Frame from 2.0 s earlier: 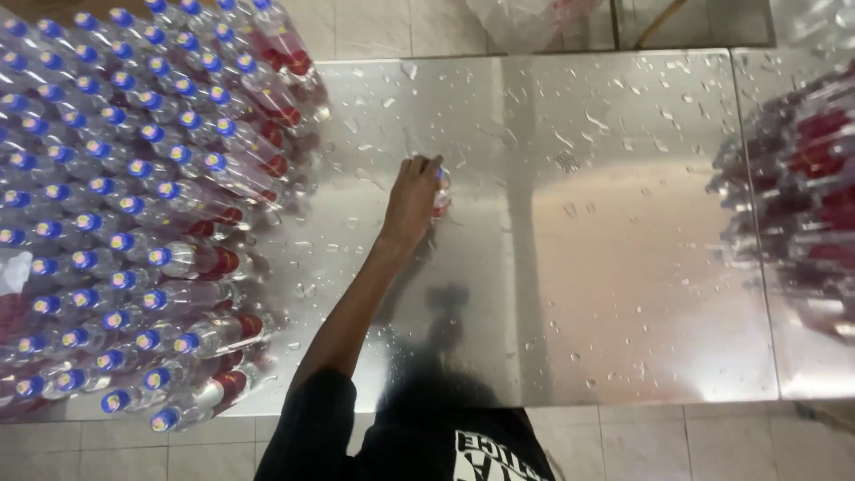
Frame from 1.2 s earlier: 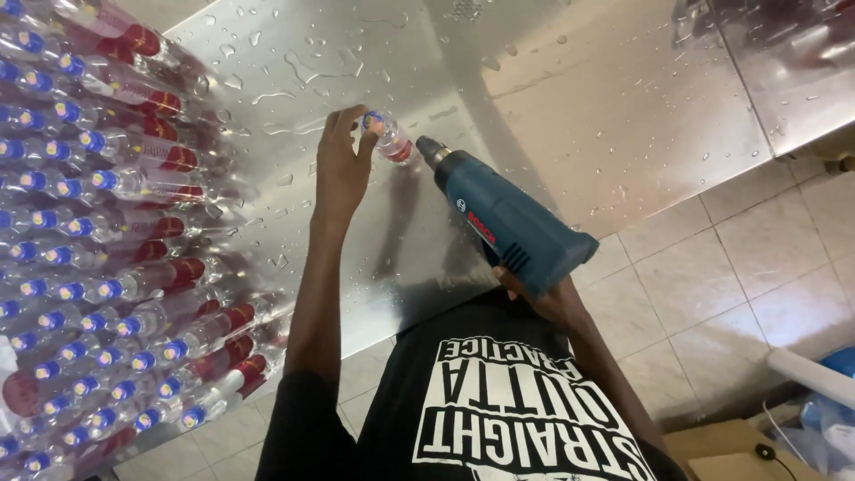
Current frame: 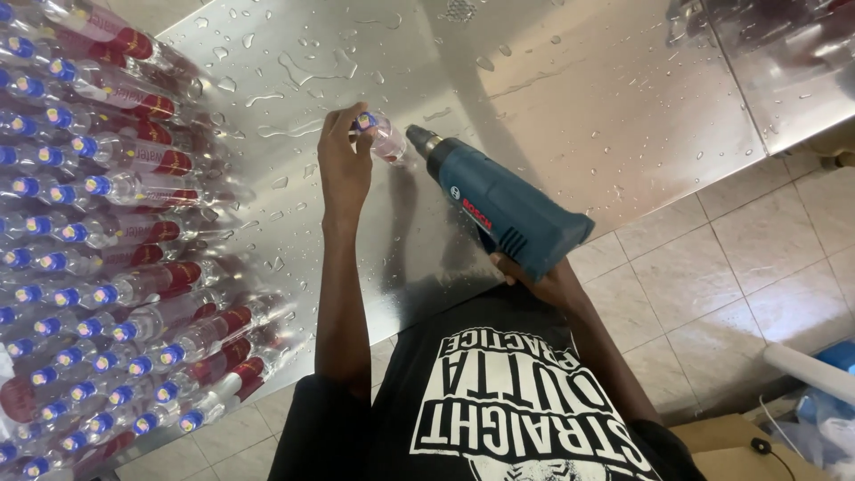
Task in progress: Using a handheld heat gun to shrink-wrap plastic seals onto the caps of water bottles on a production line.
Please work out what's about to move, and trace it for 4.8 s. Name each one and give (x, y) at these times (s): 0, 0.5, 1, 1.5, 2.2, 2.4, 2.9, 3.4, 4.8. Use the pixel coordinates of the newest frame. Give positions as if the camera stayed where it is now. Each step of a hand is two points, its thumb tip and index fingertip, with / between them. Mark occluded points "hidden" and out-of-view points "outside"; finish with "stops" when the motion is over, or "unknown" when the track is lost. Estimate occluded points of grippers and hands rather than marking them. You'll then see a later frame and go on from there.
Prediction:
blue Bosch heat gun: (501, 204) (488, 205) (482, 204) (497, 202) (483, 211) (477, 205) (485, 210) (492, 212) (445, 235)
water bottle with blue cap and red label: (382, 138) (383, 137) (384, 142) (383, 141) (383, 143) (383, 144) (383, 149) (377, 148) (358, 153)
left hand: (368, 130)/(361, 104) (373, 125)/(361, 112) (374, 130)/(365, 112) (378, 132)/(360, 107) (375, 132)/(358, 116) (374, 135)/(361, 118) (373, 138)/(356, 123) (370, 136)/(347, 112) (345, 146)/(349, 117)
right hand: (485, 255)/(506, 285) (490, 250)/(506, 268) (479, 249)/(495, 267) (486, 254)/(504, 283) (483, 257)/(498, 278) (473, 253)/(486, 270) (481, 256)/(494, 279) (482, 260)/(497, 288) (464, 281)/(465, 249)

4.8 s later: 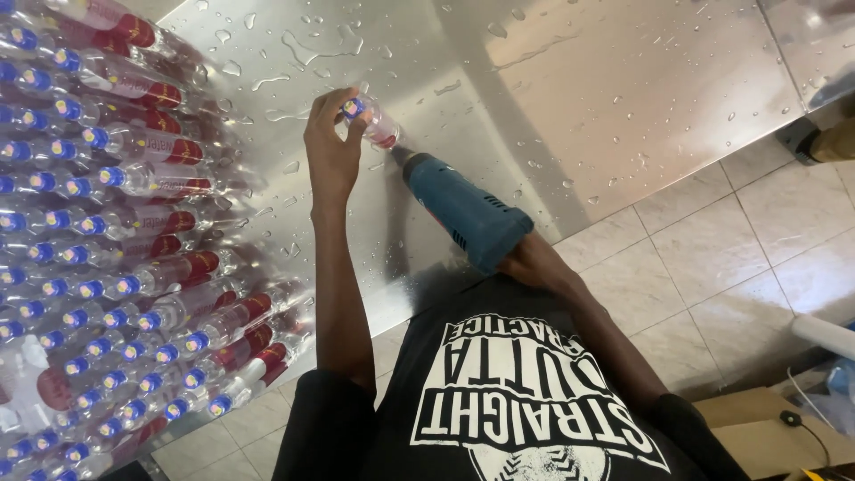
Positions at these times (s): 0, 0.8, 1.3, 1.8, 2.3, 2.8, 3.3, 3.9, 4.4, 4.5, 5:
blue Bosch heat gun: (462, 211) (454, 225) (477, 215) (487, 211) (733, 183) (843, 229) outside (849, 83) (778, 99) (728, 102) (583, 175)
water bottle with blue cap and red label: (371, 123) (362, 134) (364, 139) (374, 134) (451, 93) outside outside outside hidden hidden hidden
left hand: (356, 119)/(359, 88) (357, 118)/(358, 92) (373, 119)/(352, 116) (394, 142)/(341, 101) (465, 122)/(448, 99) (746, 12)/outside outside (711, 37)/(699, 32) (449, 108)/(440, 96) (385, 104)/(367, 92) (55, 15)/outside
right hand: (483, 257)/(483, 224) (472, 272)/(474, 253) (483, 262)/(492, 256) (502, 243)/(514, 252) (670, 220)/(670, 248) (783, 240)/(795, 239) (822, 197)/(825, 200) (792, 125)/(781, 154) (737, 152)/(734, 176) (699, 164)/(699, 187) (554, 218)/(567, 238)

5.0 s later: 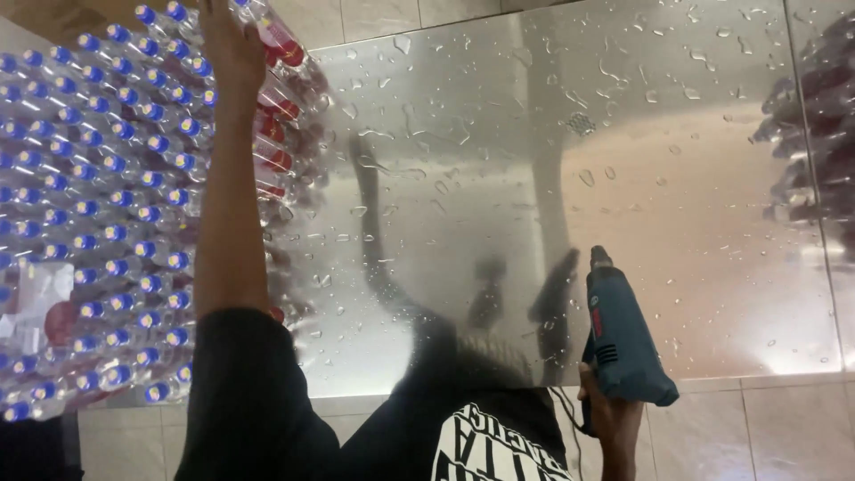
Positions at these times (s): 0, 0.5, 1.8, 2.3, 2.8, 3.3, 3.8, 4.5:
blue Bosch heat gun: (624, 337) (616, 352) (515, 310) (518, 311) (515, 315) (526, 317) (512, 319) (512, 314)
water bottle with blue cap and red label: (270, 33) (278, 34) (439, 202) (445, 206) (441, 207) (435, 209) stops
left hand: (246, 24)/outside (260, 8)/outside (437, 192)/(435, 171) (438, 192)/(434, 180) (439, 192)/(429, 180) (437, 198)/(432, 185) (435, 204)/(437, 188) (435, 211)/(431, 183)
right hand: (582, 363)/(587, 387) (569, 381)/(571, 412) (491, 355)/(504, 387) (496, 354)/(506, 383) (496, 357)/(511, 386) (500, 365)/(512, 398) (492, 362)/(508, 400) (499, 365)/(510, 359)

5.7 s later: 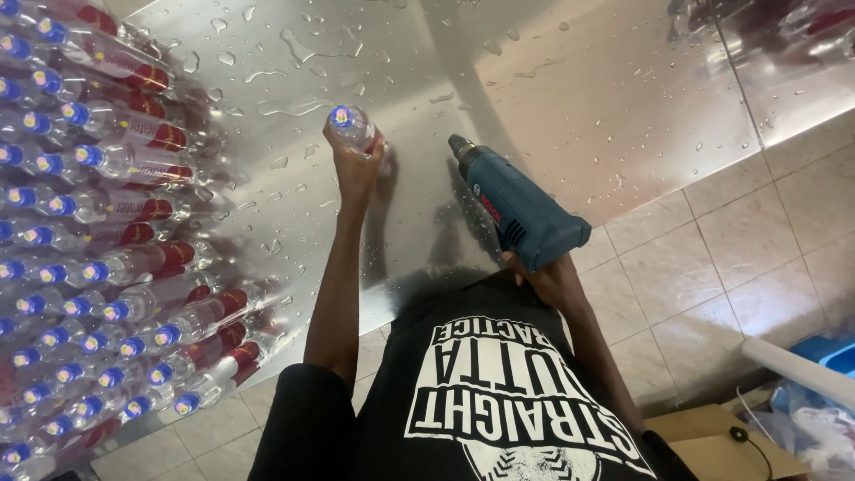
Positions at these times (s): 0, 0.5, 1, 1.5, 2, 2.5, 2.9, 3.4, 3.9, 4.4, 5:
blue Bosch heat gun: (520, 207) (500, 210) (503, 209) (499, 208) (489, 208) (473, 219) (459, 193) (460, 220) (468, 222) (501, 225) (738, 250)
water bottle with blue cap and red label: (355, 131) (355, 133) (351, 139) (353, 134) (353, 136) (351, 141) (363, 133) (367, 136) (365, 132) (383, 124) outside
left hand: (384, 146)/(334, 116) (383, 144)/(343, 122) (387, 143)/(356, 124) (383, 158)/(361, 115) (380, 158)/(363, 121) (371, 171)/(344, 110) (347, 124)/(335, 110) (354, 126)/(348, 104) (346, 133)/(352, 104) (384, 116)/(365, 90) (761, 5)/outside
right hand: (500, 258)/(519, 285) (490, 261)/(510, 285) (494, 266)/(507, 275) (497, 265)/(505, 263) (493, 262)/(500, 249) (487, 275)/(490, 248) (479, 246)/(477, 210) (480, 269)/(473, 239) (484, 277)/(479, 247) (513, 273)/(521, 241) (694, 274)/(696, 281)

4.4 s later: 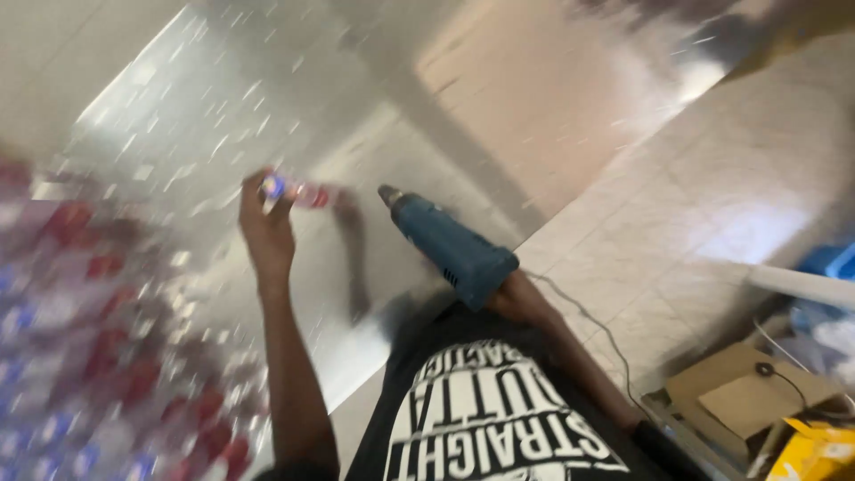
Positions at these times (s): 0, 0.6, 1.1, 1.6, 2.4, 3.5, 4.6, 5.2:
blue Bosch heat gun: (452, 249) (686, 213) (657, 184) (582, 193) (404, 213) (404, 230) (400, 248) (385, 256)
water bottle with blue cap and red label: (301, 192) outside hidden hidden hidden hidden hidden hidden
water bottle with blue cap and red label: hidden hidden hidden outside (266, 181) (287, 180) (273, 192) (275, 191)
left hand: (299, 185)/(273, 166) outside (537, 4)/outside outside (258, 184)/(238, 169) (271, 174)/(274, 153) (250, 174)/(270, 160) (248, 176)/(272, 158)
right hand: (475, 293)/(475, 258) (650, 248)/(653, 255) (630, 240)/(632, 238) unknown

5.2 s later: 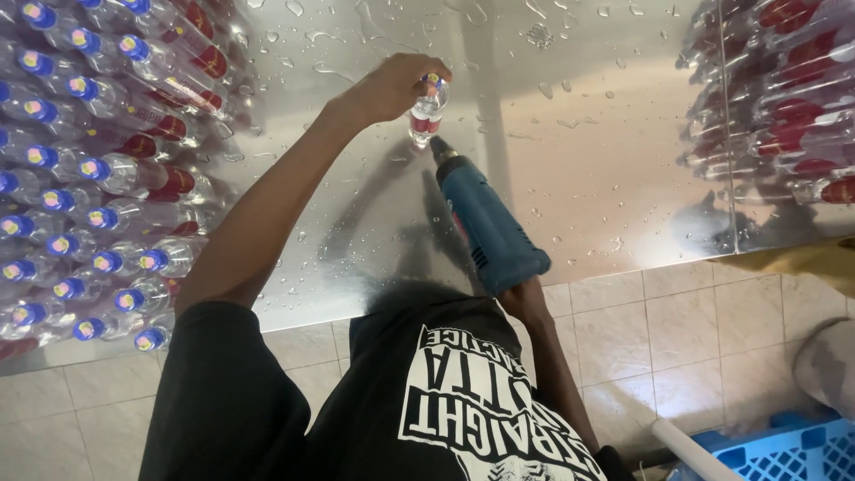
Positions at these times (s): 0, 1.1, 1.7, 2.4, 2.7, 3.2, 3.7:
blue Bosch heat gun: (486, 222) (468, 228) (478, 226) (483, 226) (478, 214) (487, 223) (478, 233)
left hand: (419, 82)/(446, 82) (437, 90)/(442, 85) (427, 94)/(446, 85) (438, 93)/(425, 75) (413, 96)/(436, 85) (424, 103)/(434, 73) (431, 104)/(423, 85)
right hand: (473, 273)/(485, 273) (466, 277)/(479, 282) (472, 277)/(485, 285) (474, 278)/(487, 289) (475, 261)/(488, 275) (489, 269)/(499, 285) (495, 272)/(504, 291)

